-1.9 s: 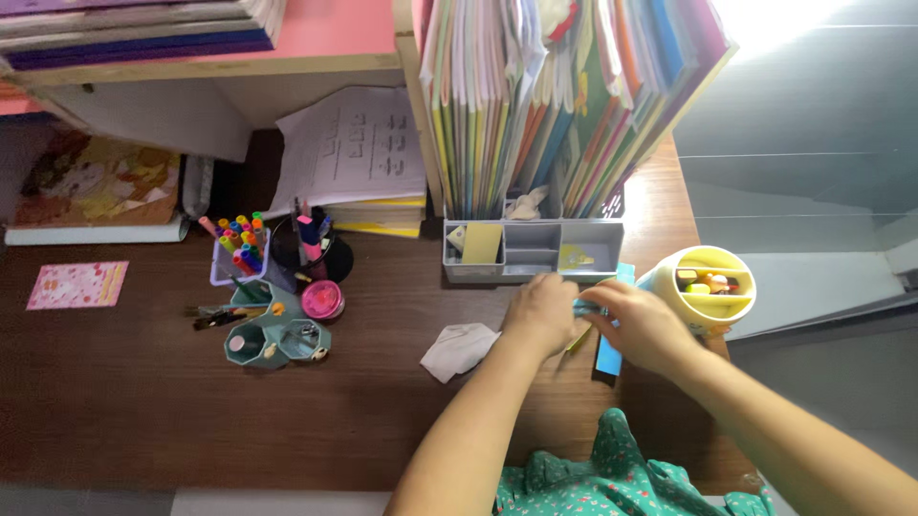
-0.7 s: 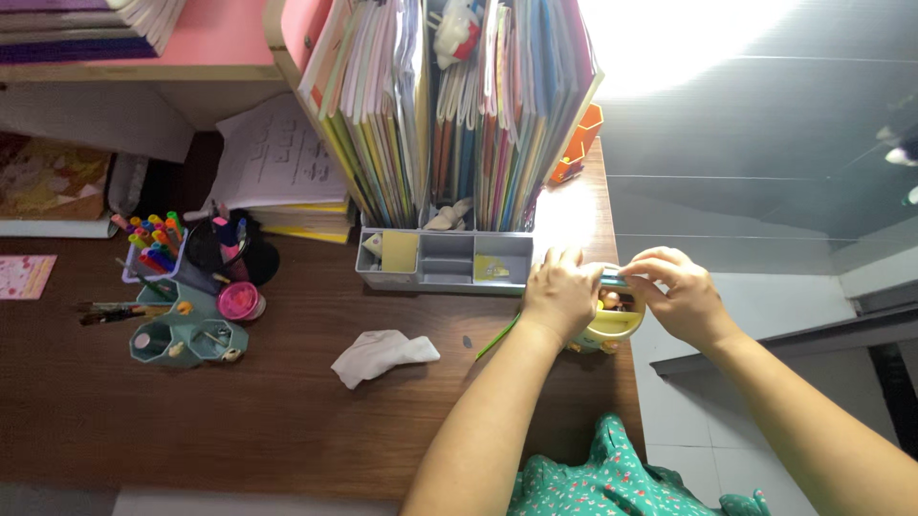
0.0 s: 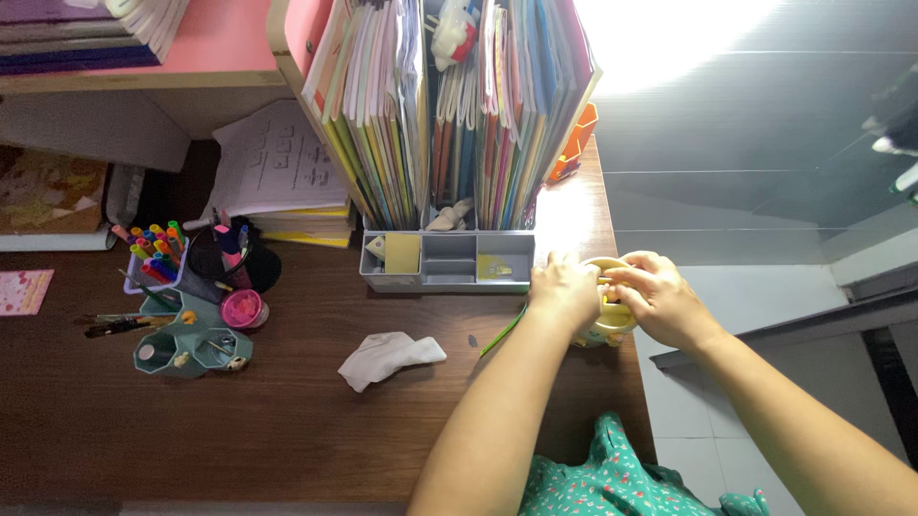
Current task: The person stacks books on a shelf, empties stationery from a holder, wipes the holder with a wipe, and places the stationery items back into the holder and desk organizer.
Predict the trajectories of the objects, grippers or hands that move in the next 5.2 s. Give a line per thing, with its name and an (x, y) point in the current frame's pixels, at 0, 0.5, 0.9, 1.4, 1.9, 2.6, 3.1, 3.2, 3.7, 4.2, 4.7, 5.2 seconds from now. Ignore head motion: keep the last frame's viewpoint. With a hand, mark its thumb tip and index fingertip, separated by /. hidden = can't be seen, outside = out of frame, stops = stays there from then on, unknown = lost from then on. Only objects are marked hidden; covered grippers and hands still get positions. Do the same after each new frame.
left hand: (605, 289)/(588, 278) (513, 266)/(514, 264) (508, 270)/(510, 270) (523, 262)/(528, 253) (609, 258)/(603, 251) (635, 293)/(631, 289) (642, 304)/(637, 298) (637, 309)/(639, 299) (627, 305)/(628, 291) (621, 296)/(622, 293) stops
right hand: (620, 287)/(610, 278) (609, 266)/(601, 253) (604, 274)/(596, 248) (628, 268)/(615, 249) (640, 274)/(632, 264) (637, 300)/(637, 283) (643, 300)/(642, 284) (644, 301)/(641, 284) (645, 294)/(647, 286) (643, 299)/(649, 291) (641, 295)/(642, 286) (635, 293)/(636, 283)

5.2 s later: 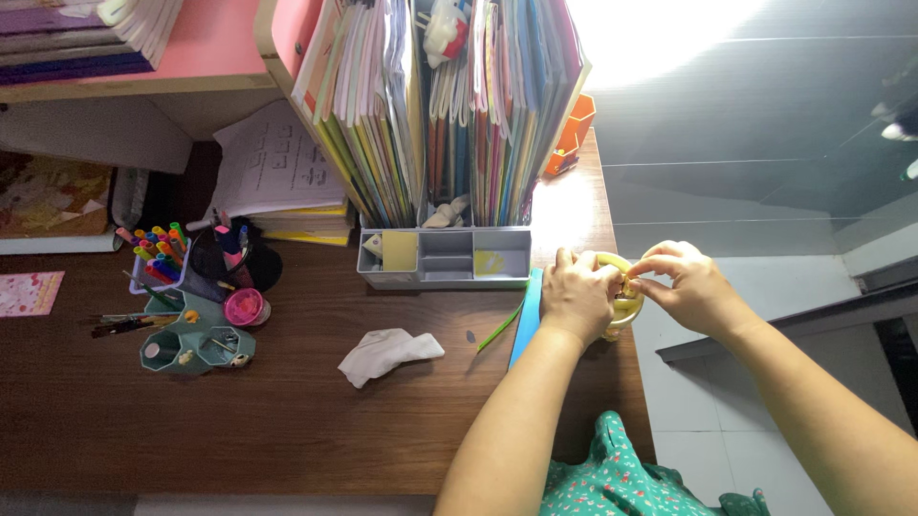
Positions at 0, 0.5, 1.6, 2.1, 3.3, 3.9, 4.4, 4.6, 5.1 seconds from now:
translucent green ruler: (499, 328) (499, 328) (499, 328) (499, 328) hidden hidden (538, 246) (586, 256) (630, 255)
left hand: (616, 289)/(616, 285) (614, 287)/(614, 287) (582, 298)/(585, 278) (581, 298)/(591, 273) (529, 264)/(550, 241) (515, 318)/(511, 305) (521, 277)/(523, 270) (569, 271)/(579, 269) (545, 259)/(548, 261)
right hand: (632, 286)/(632, 276) (632, 292)/(630, 278) (602, 283)/(610, 278) (603, 284)/(609, 279) (606, 292)/(596, 274) (617, 290)/(602, 267) (637, 257)/(631, 229) (610, 267)/(601, 213) (641, 270)/(639, 245)

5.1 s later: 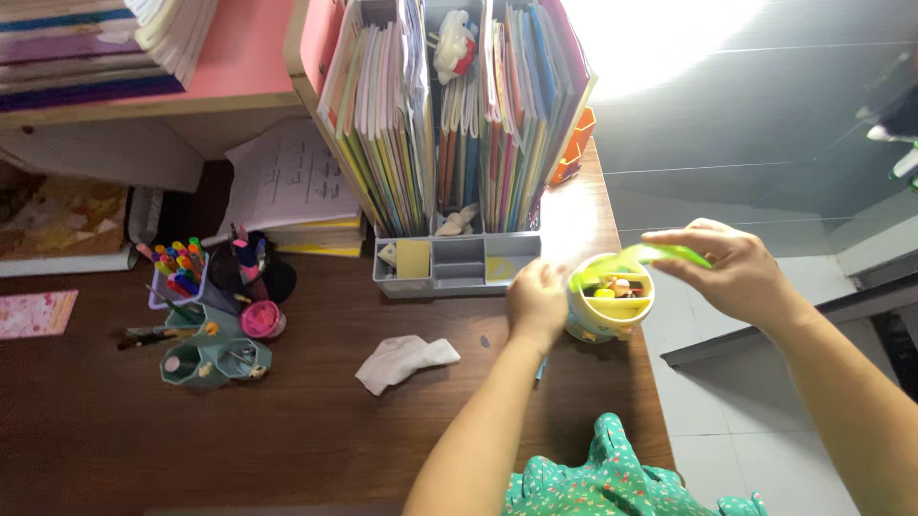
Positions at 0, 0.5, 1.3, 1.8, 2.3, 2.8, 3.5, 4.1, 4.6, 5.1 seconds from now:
round yellow pen holder: (608, 298) (608, 298) (608, 298) (608, 298) (608, 298) (608, 298) (603, 288) (595, 233) (576, 185) (571, 185)
translucent green ruler: (641, 257) (671, 257) (535, 359) (505, 335) stops
blue ruler: (542, 367) (548, 310) (460, 316) (517, 280) (486, 224) (472, 240) (476, 250) stops
left hand: (556, 263)/(558, 265) (538, 334)/(522, 318) (486, 331)/(478, 341) (528, 307)/(509, 294) (479, 254)/(469, 230) (449, 259)/(454, 246) (597, 312)/(571, 293) (591, 243)/(557, 233) (606, 252)/(559, 230) (590, 262)/(542, 226)
right hand: (652, 271)/(649, 247) (684, 267)/(669, 260) (530, 352)/(529, 354) (513, 281)/(518, 255) (492, 224)/(498, 199) (473, 250)/(470, 217) (621, 241)/(618, 213) (624, 268)/(623, 229) (603, 222)/(598, 183) (580, 222)/(593, 169)

